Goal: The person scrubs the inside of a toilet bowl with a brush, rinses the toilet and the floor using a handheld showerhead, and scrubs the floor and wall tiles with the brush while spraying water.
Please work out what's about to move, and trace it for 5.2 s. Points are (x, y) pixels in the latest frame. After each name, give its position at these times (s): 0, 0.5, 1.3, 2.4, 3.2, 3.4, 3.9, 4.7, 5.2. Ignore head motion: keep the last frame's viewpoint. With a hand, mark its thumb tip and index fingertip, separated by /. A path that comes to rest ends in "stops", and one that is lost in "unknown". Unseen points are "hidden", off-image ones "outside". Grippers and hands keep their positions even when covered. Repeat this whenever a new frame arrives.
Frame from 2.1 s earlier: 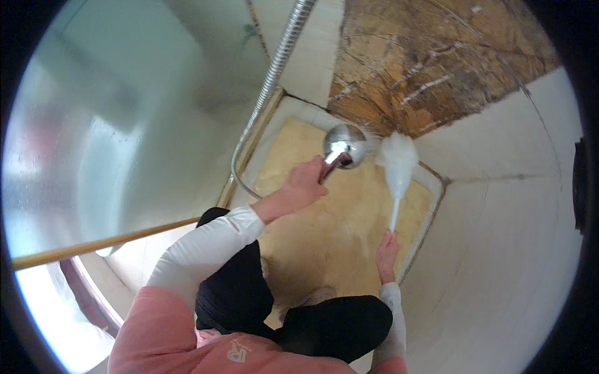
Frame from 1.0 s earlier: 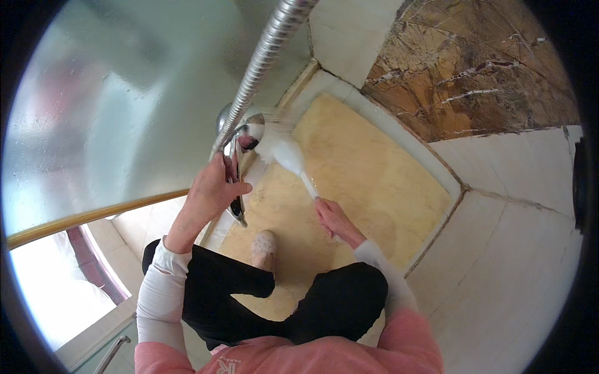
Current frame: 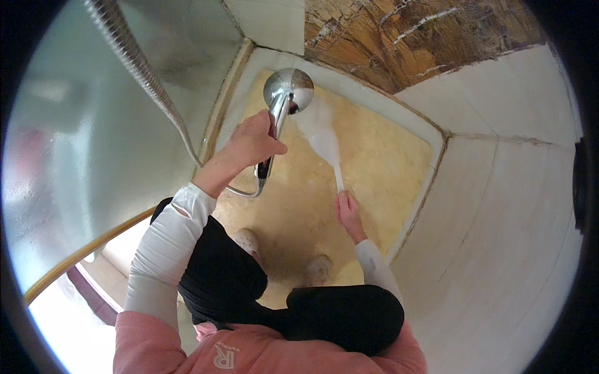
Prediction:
chrome handheld showerhead: (283, 105) (323, 109) (332, 111) (329, 108) (366, 168) (378, 135) (308, 139) hidden hidden
white toilet brush: (328, 150) (363, 156) (397, 167) (407, 164) (398, 160) (402, 169) (396, 166) (527, 253) (523, 351)
left hand: (280, 150)/(267, 133) (309, 157)/(301, 140) (316, 159)/(308, 140) (310, 155)/(305, 134) (336, 199)/(339, 180) (353, 184)/(353, 161) (333, 192)/(325, 164) unknown
right hand: (342, 192)/(338, 202) (357, 201)/(352, 211) (380, 213)/(382, 213) (377, 214)/(369, 213) (372, 192)/(363, 192) (379, 205)/(368, 217) (401, 232)/(405, 231) (435, 348)/(417, 354) outside

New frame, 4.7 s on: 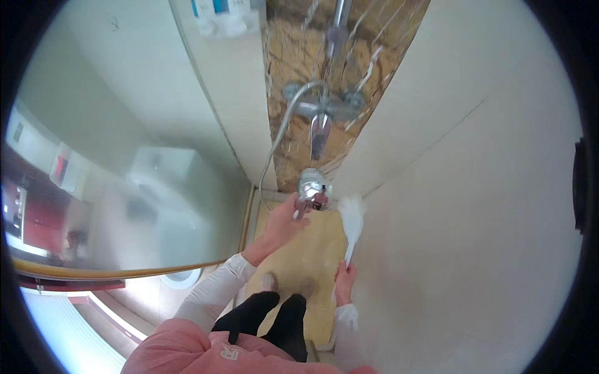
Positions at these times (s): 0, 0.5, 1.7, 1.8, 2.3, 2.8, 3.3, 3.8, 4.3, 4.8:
chrome handheld showerhead: (310, 194) (323, 164) hidden hidden hidden hidden hidden hidden hidden hidden
white toilet brush: (353, 228) (377, 251) (397, 235) (398, 234) (398, 244) (405, 236) (344, 238) (167, 340) (193, 267) (145, 306)
left hand: (307, 220)/(301, 205) (316, 186)/(313, 176) unknown
right hand: (342, 261)/(340, 268) (360, 284)/(359, 289) (381, 271)/(379, 269) (381, 271)/(379, 268) (381, 277)/(381, 272) (388, 269)/(388, 272) (368, 263)/(374, 266) (201, 344)/(205, 339) (210, 283)/(220, 283) (171, 312)/(182, 309)

